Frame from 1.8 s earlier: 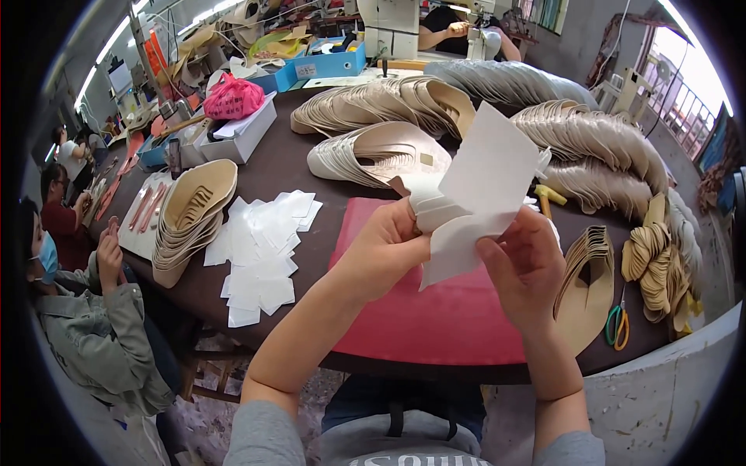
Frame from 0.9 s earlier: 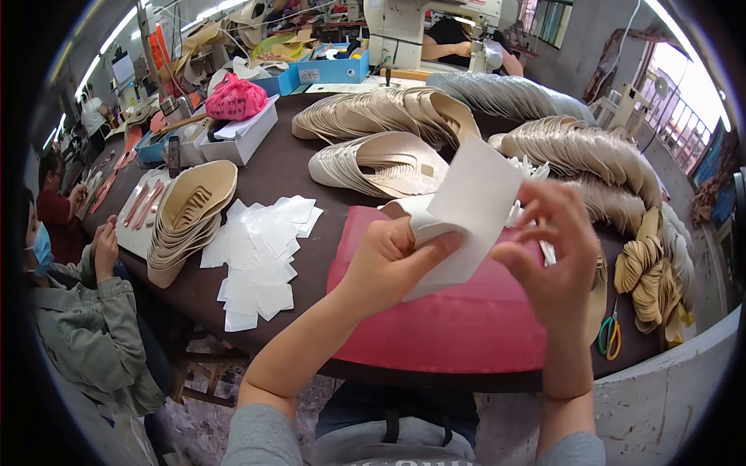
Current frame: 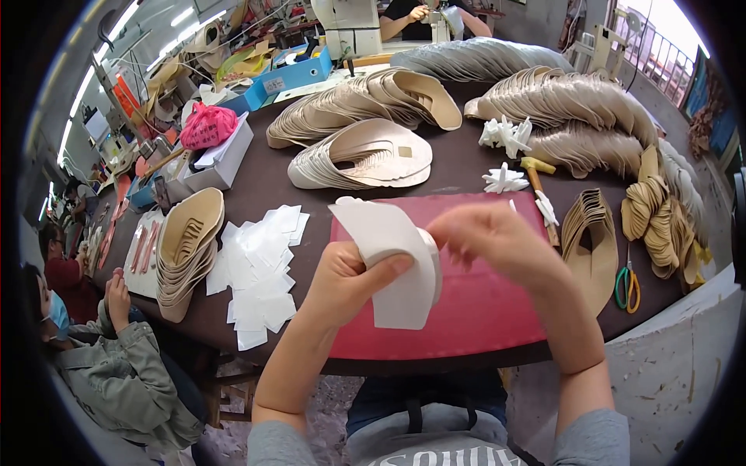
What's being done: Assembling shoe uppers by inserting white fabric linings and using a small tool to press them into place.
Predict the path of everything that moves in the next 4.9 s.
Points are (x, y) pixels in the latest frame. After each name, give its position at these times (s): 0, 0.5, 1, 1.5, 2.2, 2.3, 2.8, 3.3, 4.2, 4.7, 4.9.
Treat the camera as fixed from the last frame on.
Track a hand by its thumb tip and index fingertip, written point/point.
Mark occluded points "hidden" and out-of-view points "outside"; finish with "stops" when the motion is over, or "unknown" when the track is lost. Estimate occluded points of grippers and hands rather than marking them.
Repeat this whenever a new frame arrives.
cream satin shoe upper: (424, 247) (367, 233) (339, 259) (350, 259) (395, 237) (358, 246) (346, 325) (356, 359) (356, 339) (427, 260) (432, 260)
white fabric reinforcement sheet: (396, 259) (381, 273) (373, 291) (361, 280) (388, 254) (377, 266) hidden hidden hidden hidden (431, 289)
small white foam strip: (513, 206) (513, 206) (513, 206) (513, 206) (513, 206) (513, 206) (513, 206) (513, 206) (513, 206) (519, 206) (519, 274)
left hand: (399, 258)/(406, 251) (382, 261)/(388, 243) (294, 264)/(285, 249) (338, 294)/(341, 273) (349, 345)/(365, 344) (392, 354)/(424, 360) (402, 283)/(400, 260) (414, 316)/(416, 290) (376, 289)/(359, 266) (402, 313)/(416, 304) (397, 284)/(406, 257)
right hand: (443, 223)/(438, 225) (411, 261)/(412, 259) (409, 269)/(408, 267) (393, 244)/(384, 246) (426, 234)/(418, 230) (423, 230)/(410, 225) (441, 286)/(437, 273) (462, 293)/(454, 295) (475, 221)/(454, 240) (524, 209)/(521, 197) (523, 261)/(516, 238)

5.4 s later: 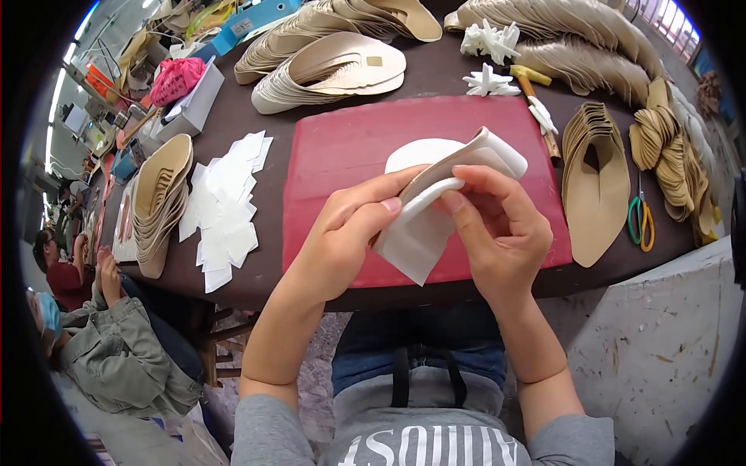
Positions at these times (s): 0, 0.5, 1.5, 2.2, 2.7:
cream satin shoe upper: (437, 163) (435, 161) (419, 162) (388, 169) (434, 237)
white fabric reinforcement sheet: (425, 227) (428, 240) (408, 231) (383, 188) hidden
small white foam strip: (428, 196) (434, 182) (415, 169) (420, 161) hidden
left hand: (392, 206)/(427, 176) (407, 211)/(431, 183) (394, 223)/(393, 191) (382, 202)/(368, 152) (374, 128)/(377, 87)
right hand: (449, 200)/(458, 169) (443, 197)/(455, 170) (421, 210)/(422, 192) (478, 136)/(478, 113) (492, 254)/(495, 249)

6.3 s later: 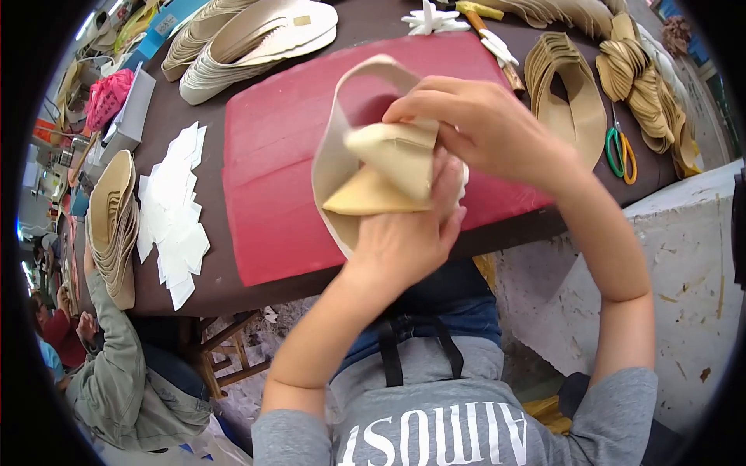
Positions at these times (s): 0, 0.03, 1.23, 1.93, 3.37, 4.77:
cream satin shoe upper: (338, 163) (332, 154) (294, 168) (423, 135) (590, 151) (335, 162)
tan shoe lining: (385, 175) (386, 166) (358, 150) (464, 83) hidden (401, 188)
left hand: (440, 216)/(442, 168) (438, 215)/(440, 167) (451, 168)/(446, 140) (474, 146)/(471, 121) (479, 155)/(500, 122) (304, 231)/(308, 194)
right hand: (456, 115)/(439, 97) (457, 111)/(439, 92) (483, 108)/(480, 97) (496, 100)/(492, 90) (592, 191)/(601, 167) (427, 217)/(399, 185)

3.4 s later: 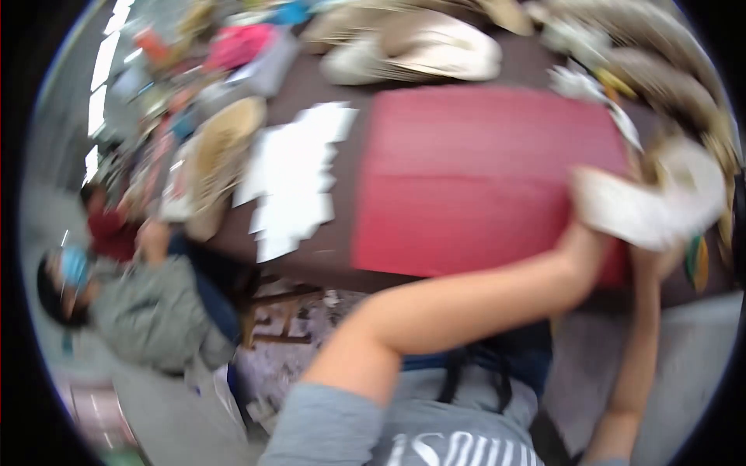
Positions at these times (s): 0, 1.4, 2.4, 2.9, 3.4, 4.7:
cream satin shoe upper: (653, 204) (433, 165) (427, 167) (440, 199) (438, 148) (435, 178)
tan shoe lining: hidden (485, 202) (486, 191) (534, 191) (497, 178) (412, 257)
left hand: (558, 188)/(580, 161) (389, 222)/(401, 189) (424, 226)/(430, 196) (392, 254)/(403, 223) (412, 231)/(426, 205) (428, 143)/(406, 152)
right hand: (649, 245)/(660, 223) (505, 234)/(487, 199) (513, 211)/(503, 192) (492, 272)/(486, 219) (444, 264)/(449, 213) (507, 138)/(498, 126)

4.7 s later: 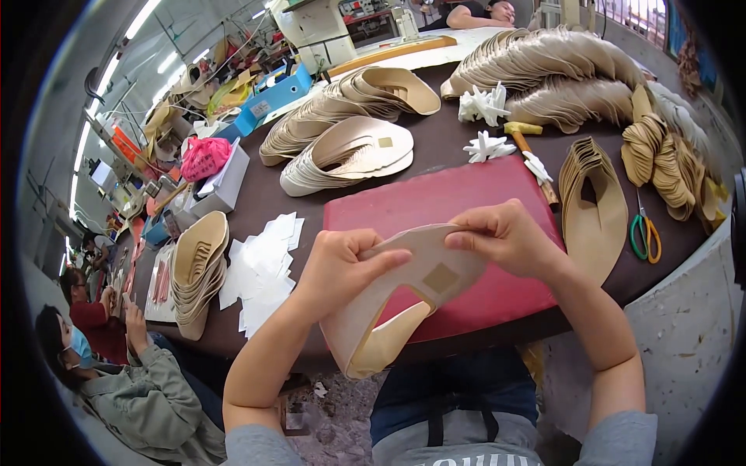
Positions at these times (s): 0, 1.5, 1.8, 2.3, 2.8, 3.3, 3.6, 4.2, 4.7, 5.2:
cream satin shoe upper: (402, 280) (394, 248) (403, 241) (413, 228) (440, 247) (423, 238) (386, 253) (323, 263) (207, 262) (199, 258)
tan shoe lining: (390, 338) (388, 238) (399, 228) (409, 208) (442, 236) (420, 223) (381, 237) (319, 314) (208, 251) (199, 246)
left hand: (395, 255)/(380, 262) (390, 339)/(396, 325) (417, 339)/(421, 335) (407, 323)/(412, 321) (406, 352)/(418, 348) (433, 340)/(436, 335) (429, 317)/(425, 317) (286, 309)/(300, 302) (213, 283)/(206, 285) (262, 275)/(252, 249)
right hand: (453, 242)/(447, 233) (462, 321)/(447, 308) (457, 321)/(444, 315) (459, 307)/(447, 302) (456, 337)/(445, 332) (465, 332)/(458, 329) (452, 314)/(446, 308) (467, 274)/(460, 268) (471, 278)/(464, 273) (412, 220)/(397, 206)

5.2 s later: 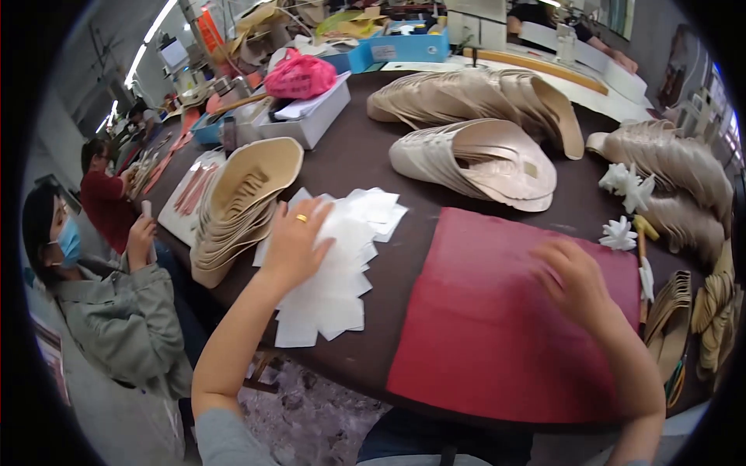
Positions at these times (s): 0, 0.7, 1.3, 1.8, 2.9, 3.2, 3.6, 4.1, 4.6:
cream satin shoe upper: (484, 157) (507, 164) (588, 283) (519, 330) stops
white fabric reinforcement sheet: hidden hidden hidden hidden (401, 215) (401, 215) (402, 211) (395, 231) (405, 283)
left hand: (331, 236)/(333, 201) (493, 211)/(509, 194) (401, 273)/(411, 245) (359, 259)/(357, 234) (364, 257)/(376, 205) (366, 258)/(385, 203) (363, 259)/(385, 202) (362, 261)/(377, 204) (393, 301)/(399, 287)
right hand: (546, 276)/(542, 252) (541, 198)/(536, 186) (598, 213)/(584, 207) (413, 222)/(400, 207) (411, 218)/(410, 196) (412, 213)/(415, 198) (414, 198)/(416, 197) (437, 212)/(433, 207) (473, 325)/(478, 300)

